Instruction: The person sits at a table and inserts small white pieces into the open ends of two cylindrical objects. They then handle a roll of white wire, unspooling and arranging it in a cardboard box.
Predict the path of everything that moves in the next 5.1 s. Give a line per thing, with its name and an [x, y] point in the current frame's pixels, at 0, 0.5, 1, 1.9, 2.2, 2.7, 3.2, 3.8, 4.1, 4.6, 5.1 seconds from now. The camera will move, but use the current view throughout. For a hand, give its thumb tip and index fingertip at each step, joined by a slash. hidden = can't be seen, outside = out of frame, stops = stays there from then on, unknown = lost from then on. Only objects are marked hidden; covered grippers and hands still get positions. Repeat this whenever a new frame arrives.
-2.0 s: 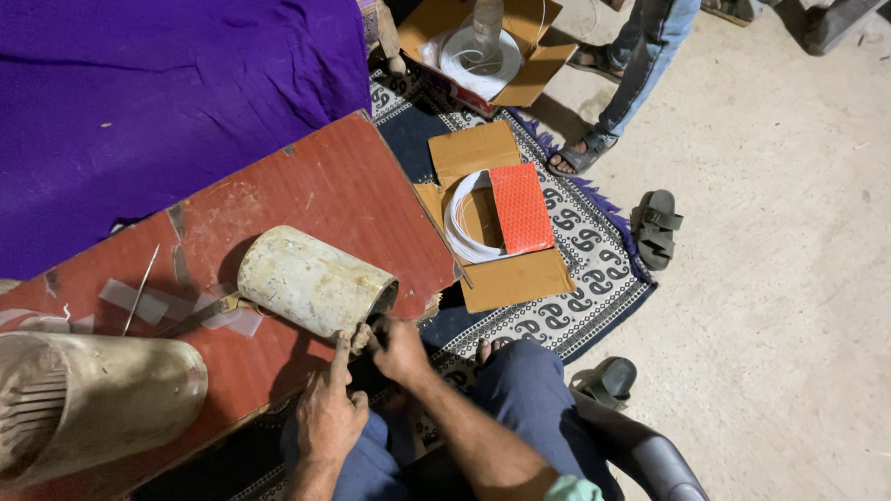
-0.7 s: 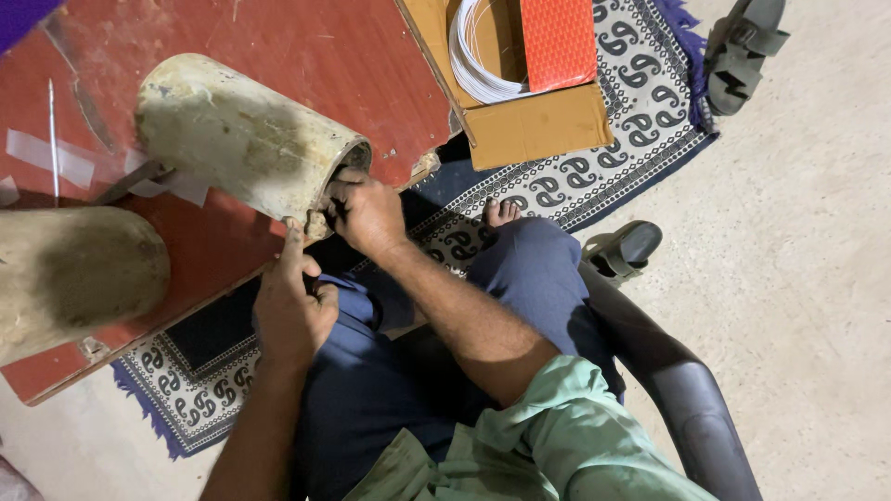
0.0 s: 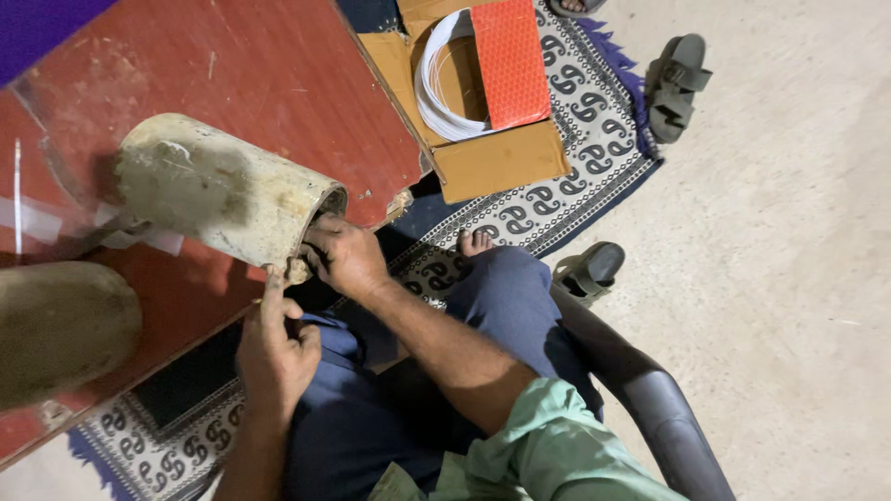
left hand: [302, 323]/[272, 270] [252, 158]/[235, 138] [302, 159]/[288, 151] [409, 235]/[384, 248] [420, 61]/[400, 76] outside outside outside outside outside outside
right hand: [308, 253]/[302, 237] [383, 194]/[386, 188] [467, 193]/[478, 195] outside outside outside outside outside outside outside outside

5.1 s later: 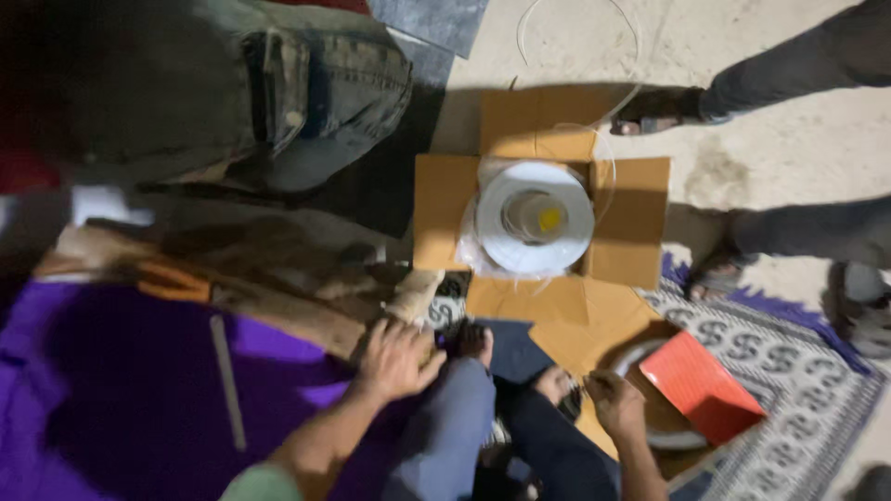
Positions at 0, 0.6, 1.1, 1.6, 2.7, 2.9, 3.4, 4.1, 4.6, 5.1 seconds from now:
clear plastic bottle with yellow cap: [537, 217] [537, 217] [537, 217] [541, 223] [822, 340] [814, 344] stops
left hand: [445, 352]/[430, 332] [436, 365]/[426, 347] [430, 360]/[418, 348] [429, 349]/[418, 329] [432, 320]/[425, 299] [467, 266]/[467, 241] [552, 239]/[556, 210] [586, 214]/[580, 221] [571, 197]/[569, 198] [547, 183]/[542, 183]
right hand: [580, 368]/[587, 363] [562, 266]/[579, 250] [529, 240]/[554, 203] [526, 214]/[545, 200] [878, 338]/outside [874, 344]/outside [866, 328]/outside [568, 241]/[572, 241] [578, 241]/[601, 222] [597, 246]/[571, 242]

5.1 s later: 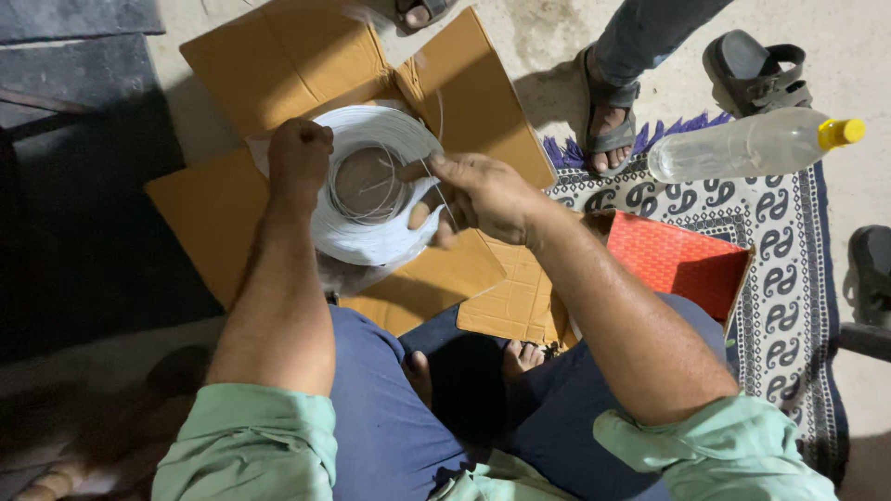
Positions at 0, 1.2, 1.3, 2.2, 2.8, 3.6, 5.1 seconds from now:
large roll of white wire: [373, 184] [368, 182] [368, 180] [373, 191] [373, 192] [370, 194] [378, 206]
left hand: [332, 121]/[329, 126] [314, 87]/[293, 106] [316, 86]/[293, 95] [308, 90]/[298, 109] [313, 97]/[308, 119] [312, 97]/[289, 114] [348, 158]/[332, 157]
right hand: [436, 157]/[407, 178] [345, 246]/[364, 203] [337, 258]/[364, 205] [356, 259]/[347, 229] [354, 282]/[352, 234] [354, 285]/[351, 236] [358, 199]/[341, 175]

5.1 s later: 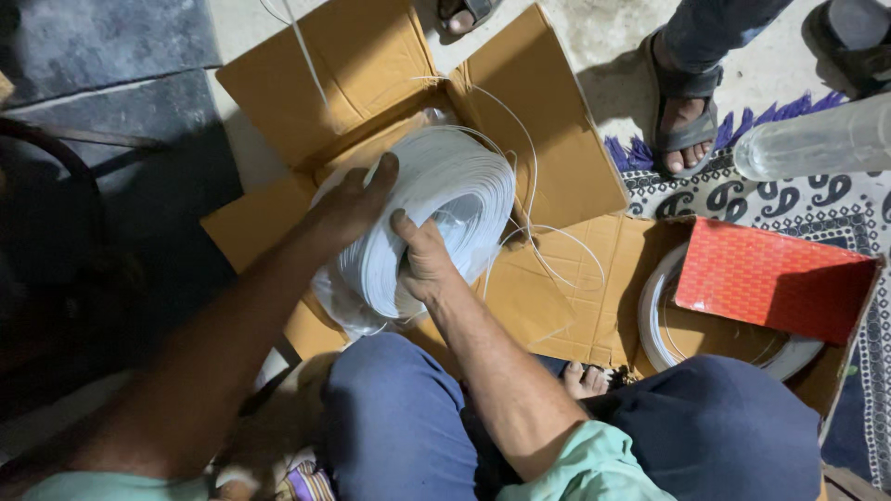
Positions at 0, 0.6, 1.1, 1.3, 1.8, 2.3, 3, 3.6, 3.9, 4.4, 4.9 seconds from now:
large roll of white wire: [425, 220] [432, 234] [436, 231] [420, 230] [400, 226] stops
left hand: [391, 173]/[377, 172] [402, 226]/[404, 216] [406, 257]/[389, 225] [370, 226]/[364, 222] [354, 234]/[365, 217] [346, 230]/[358, 213] [342, 229]/[344, 223] [345, 227]/[355, 224] stops
right hand: [402, 216]/[385, 191] [475, 261]/[416, 227] [456, 252]/[412, 226] [420, 244]/[391, 229] [368, 236]/[353, 222] [357, 238]/[347, 221] [348, 241]/[335, 229] [349, 247]/[343, 227] [348, 250]/[344, 226] [344, 256]/[347, 230] [345, 255]/[343, 236]

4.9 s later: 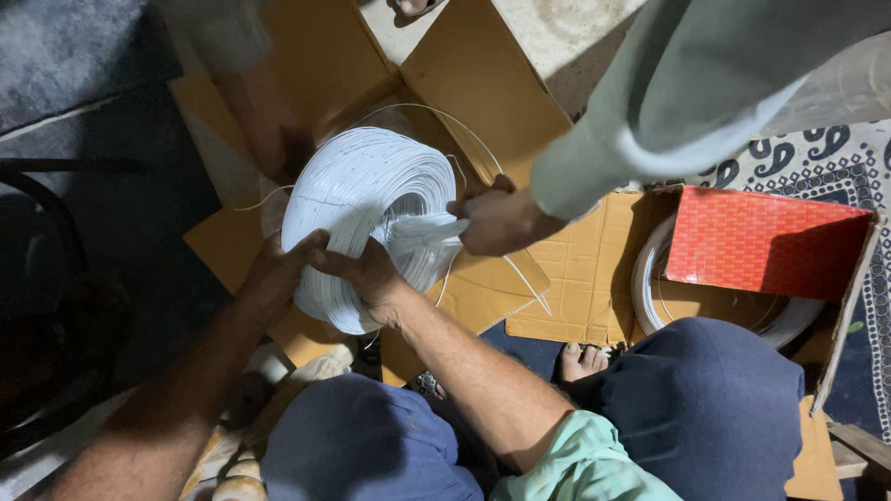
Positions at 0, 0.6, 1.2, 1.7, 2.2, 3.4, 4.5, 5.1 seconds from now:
large roll of white wire: [370, 223] [370, 222] [368, 223] [368, 218] [369, 222] [401, 200] [384, 217] [379, 212]
left hand: [320, 233]/[332, 223] [321, 235]/[328, 224] [312, 230]/[323, 222] [315, 233]/[324, 231] [316, 234]/[329, 221] [330, 233]/[357, 215] [344, 228]/[362, 203] [329, 226]/[355, 217]
right hand: [318, 258]/[318, 238] [313, 263]/[313, 244] [306, 260]/[318, 229] [307, 259]/[314, 231] [307, 285]/[327, 246] [362, 315]/[359, 292] [319, 333]/[356, 273] [317, 325]/[327, 278]

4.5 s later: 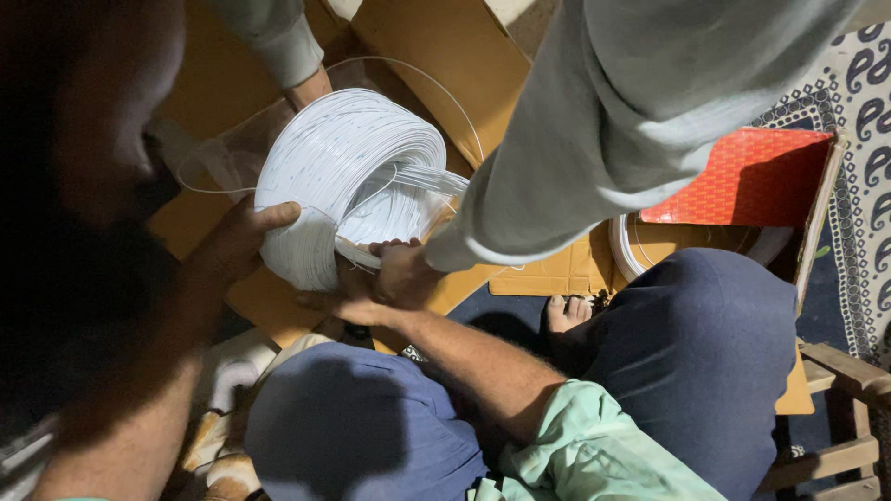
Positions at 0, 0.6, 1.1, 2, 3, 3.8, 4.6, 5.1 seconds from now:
large roll of white wire: [351, 186] [344, 182] [349, 187] [349, 197] [355, 199] [356, 200] [346, 200] [366, 199]
left hand: [306, 198]/[326, 175] [292, 198]/[321, 189] [295, 195]/[328, 182] [283, 210]/[312, 187] [295, 211]/[315, 191] [312, 222]/[327, 204] [314, 229]/[321, 203] [315, 225]/[335, 205]
right hand: [299, 309]/[331, 248] [296, 301]/[302, 255] [374, 253]/[367, 245] [402, 261]/[388, 267] [403, 285]/[380, 294] [399, 275]/[397, 281] [386, 263]/[373, 274] [401, 270]/[380, 284]

